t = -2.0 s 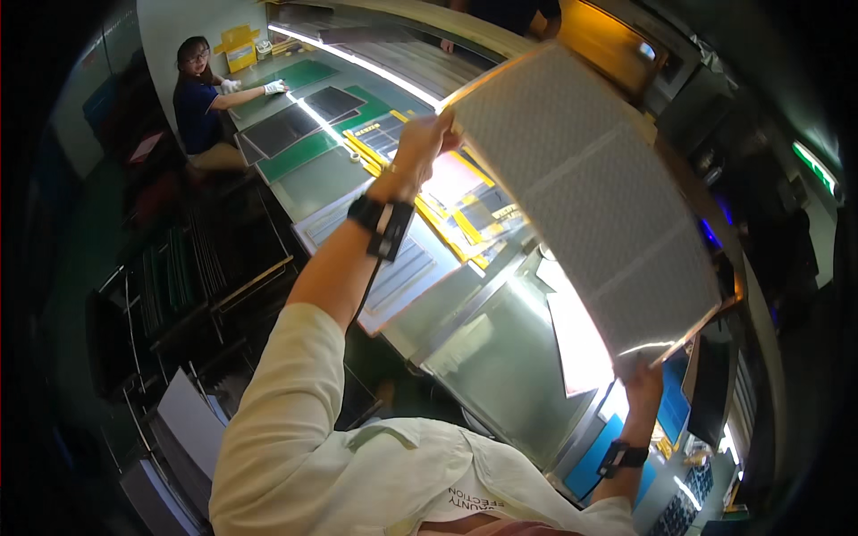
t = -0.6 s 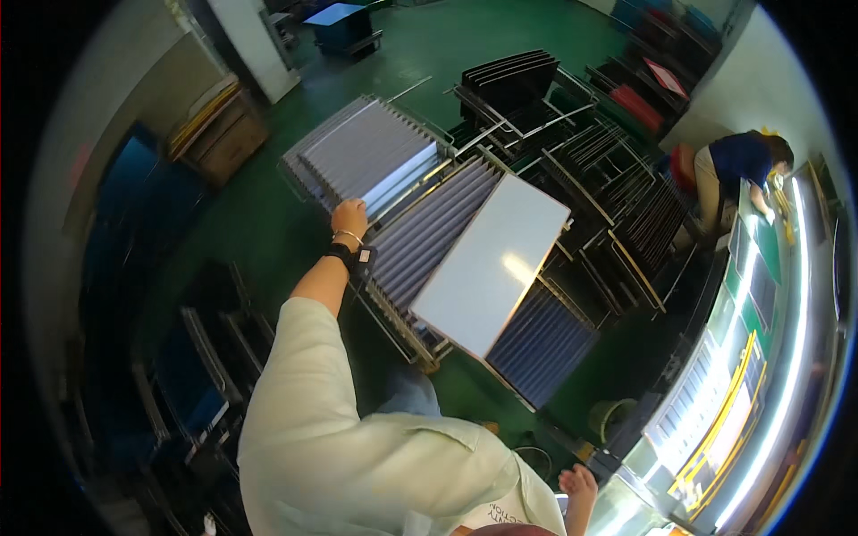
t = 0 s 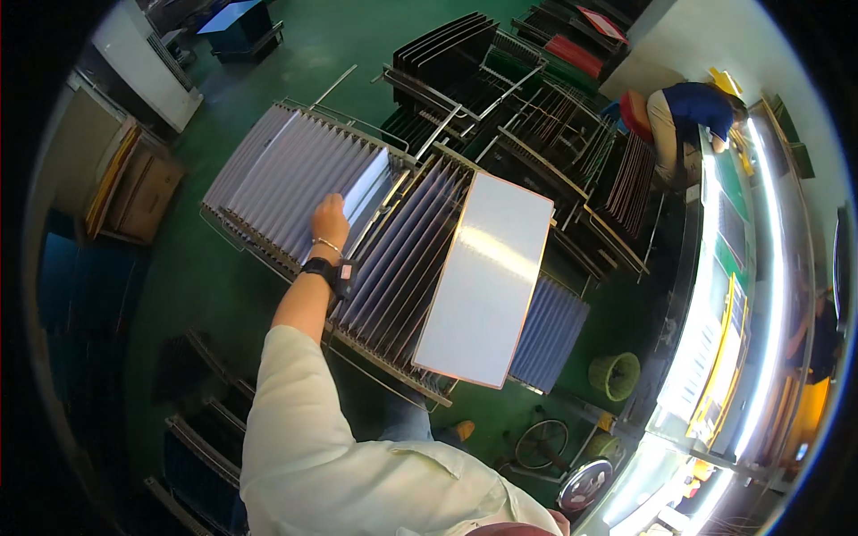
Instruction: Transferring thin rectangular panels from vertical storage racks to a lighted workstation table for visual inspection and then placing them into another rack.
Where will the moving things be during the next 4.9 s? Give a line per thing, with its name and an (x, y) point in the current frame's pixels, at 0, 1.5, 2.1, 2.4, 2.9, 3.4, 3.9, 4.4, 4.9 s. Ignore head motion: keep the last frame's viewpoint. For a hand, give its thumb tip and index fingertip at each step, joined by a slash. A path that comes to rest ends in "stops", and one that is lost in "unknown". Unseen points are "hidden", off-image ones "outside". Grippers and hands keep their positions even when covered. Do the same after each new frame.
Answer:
pale gray copper-edged panel: (362, 188) (639, 477) (621, 495) stops
transparent striped film: (688, 361) (688, 361) (676, 342) (674, 346) (675, 373) (686, 374) (686, 388) (691, 384) (693, 384)
pale gray copper-edged panel: (688, 361) (688, 361) (676, 343) (676, 347) (676, 373) (688, 375) (689, 389) (693, 385) (697, 385)
left hand: (343, 201)/(340, 204) (676, 445)/(672, 441) (655, 348)/(633, 332) (651, 347)/(638, 349) (657, 363)/(646, 367) (664, 369)/(659, 371) (666, 377)/(663, 383) (676, 369)/(676, 384) (680, 368)/(678, 384)
right hand: (548, 516)/(546, 511) (630, 517)/(621, 518) (590, 499)/(578, 499) (659, 413)/(669, 406) (627, 412)/(649, 399) (644, 409)/(656, 400) (651, 411)/(671, 402) (653, 420)/(667, 410) (665, 418)/(674, 410)

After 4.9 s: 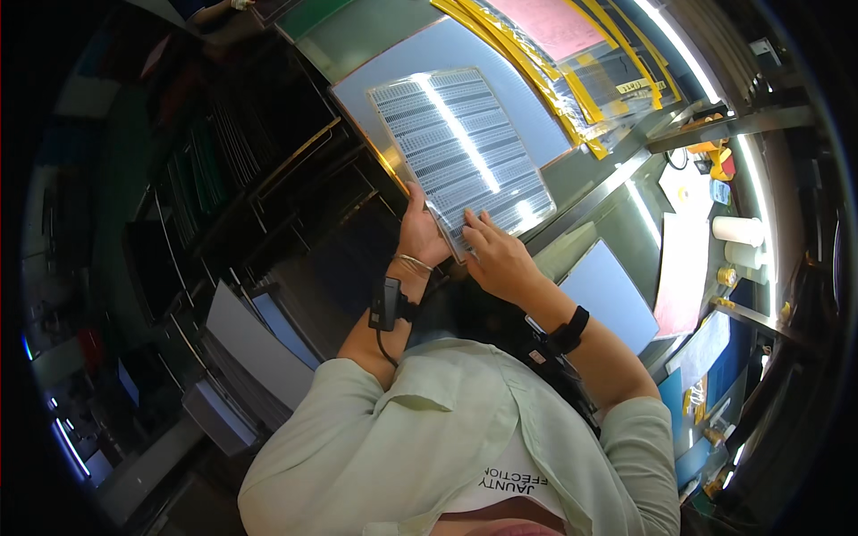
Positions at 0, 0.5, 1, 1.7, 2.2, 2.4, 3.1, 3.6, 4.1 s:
transparent striped film: (460, 154) (563, 74) (590, 234) (598, 322) (592, 320) stops
left hand: (408, 184)/(455, 175) (411, 179)/(411, 176) (425, 193)/(435, 194) (570, 267)/(572, 266) (567, 263)/(567, 260) (569, 263)/(568, 261) (580, 250)/(596, 228) (584, 255)/(593, 237) (579, 254)/(588, 232)
right hand: (465, 256)/(466, 230) (655, 130)/(641, 109) (648, 337)/(663, 321) (595, 389)/(594, 394) (592, 387)/(592, 394) (592, 387)/(592, 394) (593, 389)/(593, 398) (583, 392)/(584, 400) (603, 379)/(607, 383)

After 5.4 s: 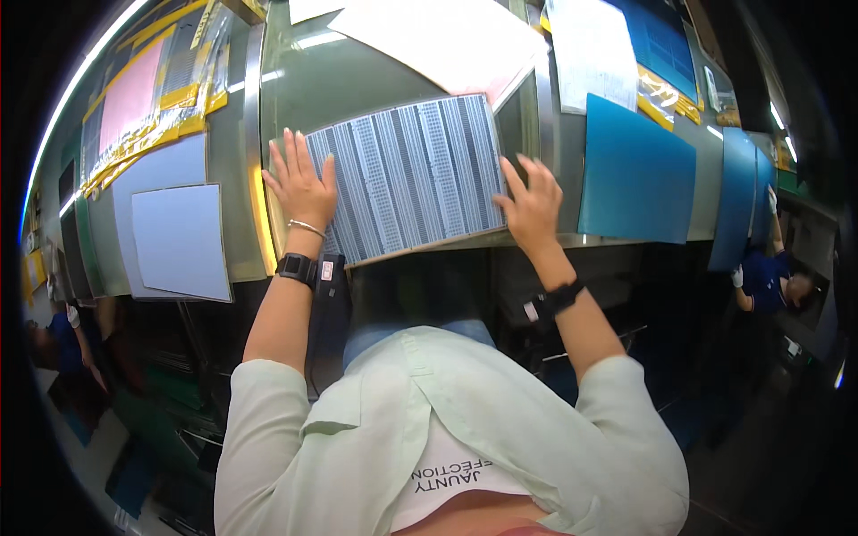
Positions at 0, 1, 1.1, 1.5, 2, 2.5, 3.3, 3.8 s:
pale gray copper-edged panel: (406, 177) (406, 177) (401, 178) (390, 190) (411, 177) (419, 183) stops
pale gray copper-edged panel: (180, 241) (180, 241) (180, 241) (180, 241) (187, 231) (166, 255) (258, 145) (281, 121)
transparent striped film: hidden hidden hidden hidden hidden hidden (258, 146) (287, 121)
left hand: (328, 158)/(299, 134) (332, 258)/(313, 269) (332, 253)/(334, 266) (302, 256)/(319, 267) (238, 278)/(253, 280) (221, 318)/(238, 319) (250, 168)/(273, 161) (240, 162)/(264, 155)
right hand: (498, 186)/(510, 161) (494, 248)/(508, 207) (495, 248)/(508, 207) (466, 214)/(448, 192) (441, 115)/(444, 92) (192, 208)/(197, 200) (269, 277)/(258, 252) (256, 178)/(265, 172)

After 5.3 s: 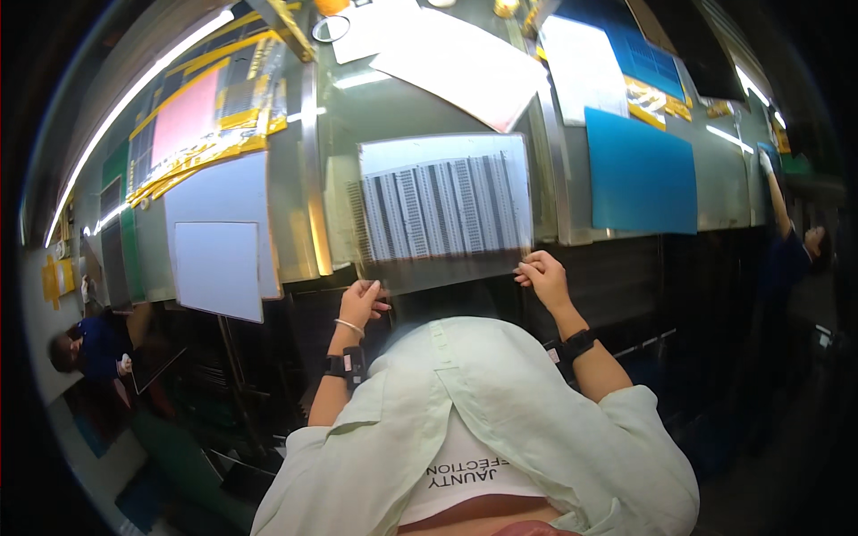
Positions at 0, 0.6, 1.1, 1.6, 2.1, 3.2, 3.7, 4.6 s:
transparent striped film: (440, 221) (442, 198) (442, 199) (444, 200) (444, 198) stops
left hand: (370, 278)/(372, 281) (375, 255)/(373, 259) (376, 256)/(371, 261) (377, 256)/(372, 262) (378, 256)/(373, 262) (378, 255)/(365, 235) (385, 241)/(379, 217) (388, 159)/(356, 140)
right hand: (525, 262)/(524, 259) (529, 243)/(536, 247) (529, 244)/(537, 249) (529, 244)/(538, 249) (530, 242)/(539, 248) (528, 228)/(536, 203) (515, 160)/(518, 136) (522, 285)/(532, 261)

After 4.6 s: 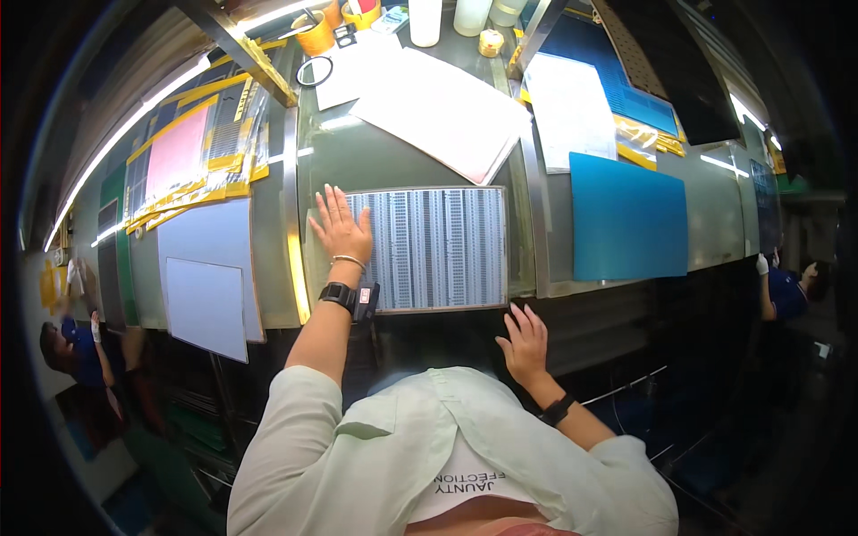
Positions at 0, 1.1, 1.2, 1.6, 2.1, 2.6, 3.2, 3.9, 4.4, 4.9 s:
pale gray copper-edged panel: (429, 249) (227, 62) outside hidden hidden hidden hidden hidden hidden hidden
pale gray copper-edged panel: (206, 307) (206, 307) (206, 307) (221, 287) (199, 318) (324, 485) (337, 468) hidden hidden hidden
transparent striped film: (429, 249) (185, 90) outside hidden hidden hidden hidden hidden hidden hidden
large dark green circuit panel: (670, 74) hidden hidden hidden hidden hidden hidden (670, 59) (700, 126) (741, 192)
left hand: (368, 210)/(337, 189) (146, 332)/(153, 280) (144, 324)/(140, 291) (232, 334)/(246, 332) (208, 359)/(213, 347) (352, 507)/(352, 501) (361, 495)/(368, 495) (308, 272)/(286, 260) (611, 63)/(601, 76) (590, 28)/(569, 16)
right hand: (498, 338)/(509, 315) (416, 170)/(413, 202) (267, 35)/(263, 43) unknown

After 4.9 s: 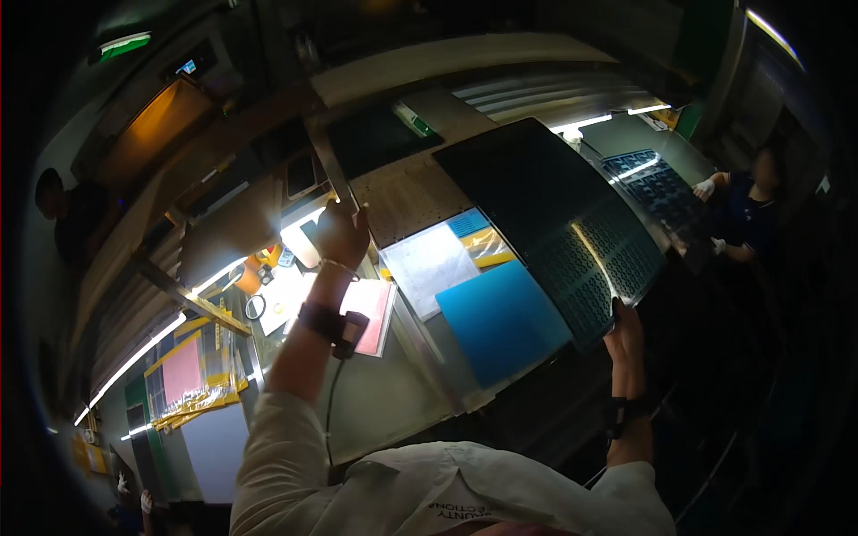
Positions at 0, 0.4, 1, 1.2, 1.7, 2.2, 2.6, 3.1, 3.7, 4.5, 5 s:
large dark green circuit panel: (556, 221) (563, 212) (585, 200) (595, 208) (626, 211) (556, 178) (447, 166) (436, 156) (436, 156) hidden hidden
small dark teal circuit panel: (379, 138) (387, 133) (394, 138) (398, 136) (422, 167) (452, 256) (330, 394) (362, 393) (358, 388) (361, 405) (361, 405)
plain blue panel: hidden hidden hidden hidden hidden hidden hidden hidden (700, 532) (736, 509) (613, 422)
left hand: (366, 212)/(353, 213) (396, 165)/(371, 137) (412, 189)/(382, 164) (412, 173)/(382, 153) (426, 231)/(423, 197) (345, 331)/(373, 284) (274, 449)/(286, 432) (365, 447)/(360, 428) (355, 437)/(350, 412) (398, 484)/(393, 463) (352, 451)/(364, 453)
right hand: (619, 298)/(613, 282) (618, 275)/(617, 256) (640, 271)/(639, 254) (653, 280)/(651, 262) (669, 286)/(667, 271) (606, 232)/(606, 216) (489, 197)/(487, 212) (449, 417)/(448, 426) (662, 529)/(660, 531) (736, 532)/(734, 534) (622, 464)/(621, 455)

